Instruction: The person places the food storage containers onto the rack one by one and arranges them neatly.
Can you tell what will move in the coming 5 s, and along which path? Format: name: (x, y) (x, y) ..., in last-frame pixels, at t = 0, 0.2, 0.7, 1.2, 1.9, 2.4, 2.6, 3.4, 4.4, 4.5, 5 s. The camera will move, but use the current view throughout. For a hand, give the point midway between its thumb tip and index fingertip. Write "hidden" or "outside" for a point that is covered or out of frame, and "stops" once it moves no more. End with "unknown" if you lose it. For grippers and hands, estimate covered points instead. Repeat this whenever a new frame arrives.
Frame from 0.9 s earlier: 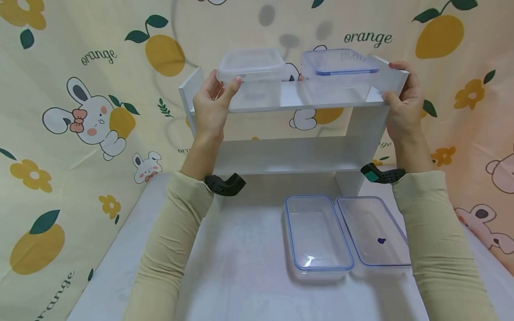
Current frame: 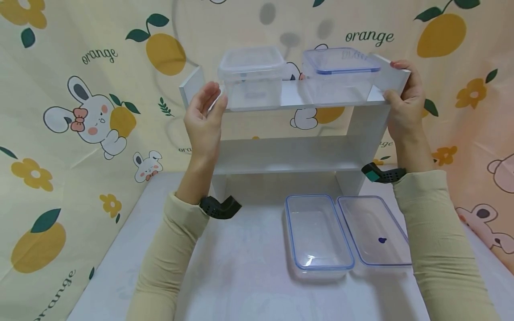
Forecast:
left hand: (225, 90) (230, 99) (238, 118) (250, 138) (268, 166) (273, 185) (277, 191) (287, 217) (299, 235) stops

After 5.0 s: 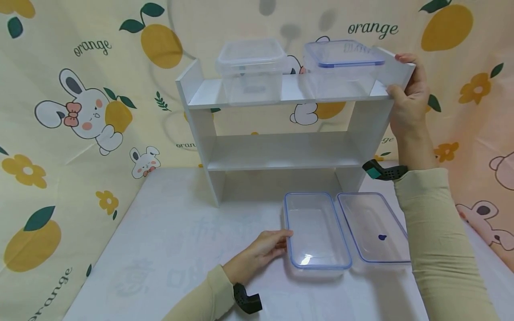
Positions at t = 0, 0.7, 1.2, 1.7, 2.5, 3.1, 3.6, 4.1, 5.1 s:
large clear container with blue-rimmed lid: (316, 233) (313, 234) (308, 230) (309, 223) (313, 215) (313, 206) (313, 198) (315, 187) (318, 171)
left hand: (297, 234) (292, 235) (287, 230) (289, 227) (288, 219) (288, 212) (287, 203) (287, 192) (289, 175)

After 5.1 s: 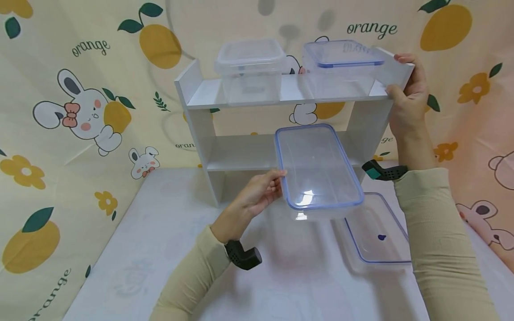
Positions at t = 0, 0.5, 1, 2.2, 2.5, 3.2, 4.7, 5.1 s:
large clear container with blue-rimmed lid: (317, 171) (317, 167) (316, 163) (320, 150) (325, 147) (334, 143) stops
left hand: (289, 175) (289, 169) (289, 163) (294, 149) (300, 146) (307, 143) (319, 164) (319, 179)

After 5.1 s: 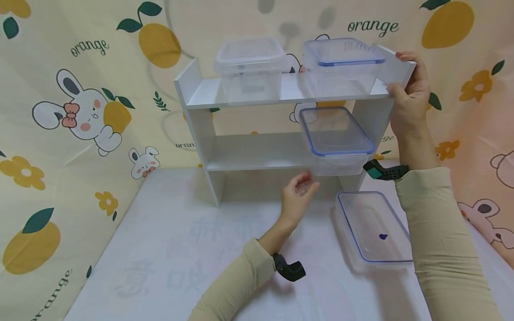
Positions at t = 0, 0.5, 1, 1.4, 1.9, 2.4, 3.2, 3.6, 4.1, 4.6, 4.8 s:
clear container with blue vent on lid: (374, 229) (374, 229) (374, 229) (374, 229) (375, 230) (371, 230) (352, 230) (340, 230) (324, 229) (307, 228) (302, 228)
left hand: (320, 178) (331, 201) (340, 220) (352, 230) (356, 231) (353, 234) (335, 233) (322, 231) (306, 229) (289, 229) (284, 228)

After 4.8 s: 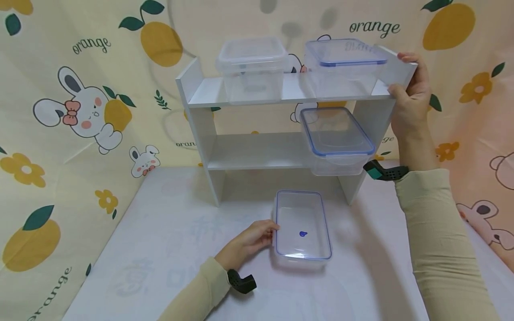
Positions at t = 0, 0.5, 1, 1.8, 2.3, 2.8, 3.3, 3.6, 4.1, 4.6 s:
clear container with blue vent on lid: (302, 227) (290, 223) (285, 212) (275, 209) (269, 206) (271, 198) (267, 182) (265, 173) (267, 160) (265, 156)
left hand: (284, 228) (274, 220) (269, 211) (257, 209) (248, 209) (246, 200) (239, 186) (237, 176) (240, 164) (240, 158)

